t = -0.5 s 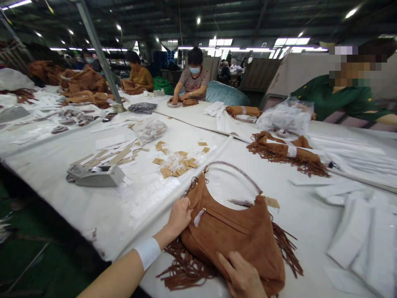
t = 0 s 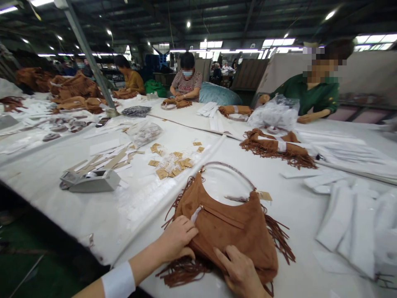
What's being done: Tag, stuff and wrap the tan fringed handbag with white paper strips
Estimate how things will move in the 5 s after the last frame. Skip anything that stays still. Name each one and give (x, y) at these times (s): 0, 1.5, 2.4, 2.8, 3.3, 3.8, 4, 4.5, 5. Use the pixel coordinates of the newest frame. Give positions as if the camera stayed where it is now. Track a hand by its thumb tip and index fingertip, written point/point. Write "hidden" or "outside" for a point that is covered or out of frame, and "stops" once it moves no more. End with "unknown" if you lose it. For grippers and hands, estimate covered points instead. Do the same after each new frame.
left hand: (195, 253)/(193, 237) (196, 243)/(199, 250) (195, 242)/(196, 249) (199, 251)/(213, 247) (203, 256)/(214, 257) (205, 249)/(209, 245) (204, 245)/(208, 245) (198, 248)/(195, 242) (194, 243)/(191, 244)
right hand: (229, 265)/(214, 249) (271, 257)/(266, 259) (254, 270)/(247, 268) (258, 276)/(237, 265) (249, 280)/(224, 259) (243, 261)/(241, 261) (238, 266)/(230, 254) (231, 261)/(228, 263) (240, 260)/(243, 265)

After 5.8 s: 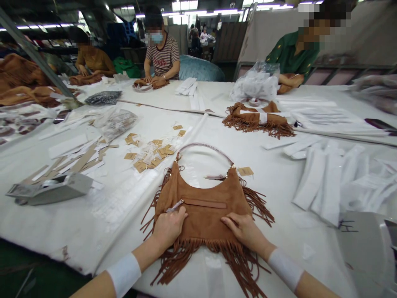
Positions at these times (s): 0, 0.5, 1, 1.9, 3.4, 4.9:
tan fringed handbag: (203, 214) (203, 213) (204, 213) (204, 212) (204, 214) (219, 221)
left hand: (183, 214)/(181, 215) (185, 214)/(183, 211) (206, 231)/(211, 222) (207, 236)/(213, 208) (209, 236)/(217, 225) (221, 243)/(231, 235)
right hand: (224, 217)/(227, 226) (223, 216)/(226, 220) (223, 217)/(226, 220) (214, 227)/(217, 222) (240, 204)/(243, 200) (229, 180)/(231, 184)

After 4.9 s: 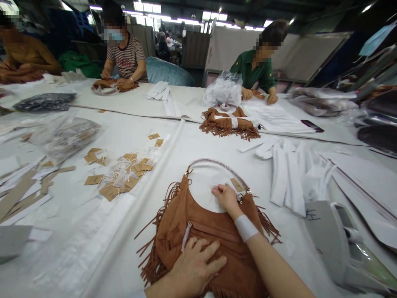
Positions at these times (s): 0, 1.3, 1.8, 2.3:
tan fringed handbag: (211, 242) (218, 251) (220, 243) (222, 247)
left hand: (218, 272)/(226, 258) (220, 274)/(231, 261) (226, 274)/(234, 258) (226, 275)/(233, 259)
right hand: (214, 190)/(217, 194) outside unknown

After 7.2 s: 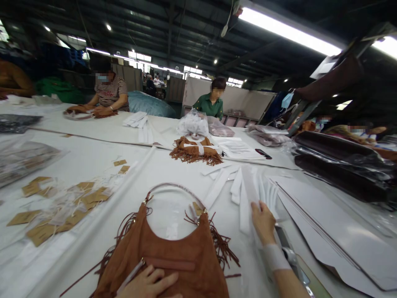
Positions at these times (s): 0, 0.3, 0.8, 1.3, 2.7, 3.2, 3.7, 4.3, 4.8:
tan fringed handbag: (169, 267) (167, 281) (159, 287) (162, 284) hidden hidden (162, 264) (158, 271) (162, 274)
white padding strip: (250, 189) (192, 244) (153, 289) (148, 297) hidden hidden (117, 282) (118, 285) (166, 287)
translucent white paper band: hidden outside hidden hidden hidden hidden hidden (172, 226) (173, 219)
left hand: outside/(180, 297) outside/(179, 297) outside outside unknown
right hand: (252, 204)/(255, 202) (212, 257)/(205, 246) (178, 293)/(172, 288) unknown

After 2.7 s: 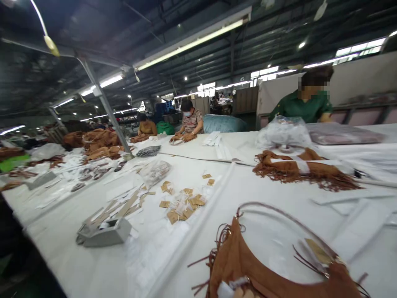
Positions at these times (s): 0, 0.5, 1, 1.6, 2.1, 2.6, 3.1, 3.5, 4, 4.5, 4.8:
translucent white paper band: hidden hidden hidden (281, 270) (282, 260) (274, 245) outside outside outside outside outside

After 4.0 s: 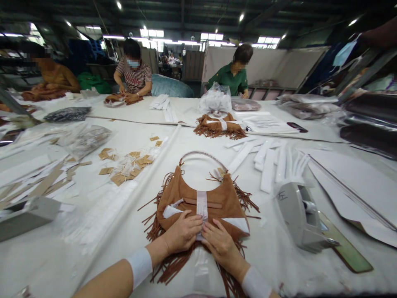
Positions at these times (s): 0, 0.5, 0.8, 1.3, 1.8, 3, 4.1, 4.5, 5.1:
translucent white paper band: (202, 209) (201, 212) (201, 210) (201, 213) (202, 214) (201, 215) (202, 219) (202, 219) (202, 212)
left hand: (195, 233)/(205, 229) (197, 234)/(204, 229) (200, 243)/(205, 229) (194, 243)/(205, 237) (201, 248)/(203, 242) (203, 239)/(206, 233) (203, 240)/(206, 234) (203, 241)/(207, 234) (200, 246)/(201, 241)
right hand: (209, 239)/(201, 236) (198, 209)/(197, 196) (201, 225)/(198, 208) (219, 244)/(203, 233) (227, 244)/(212, 236) (209, 285)/(205, 279) (213, 281)/(199, 280) (213, 280)/(197, 277) (209, 228)/(202, 232)

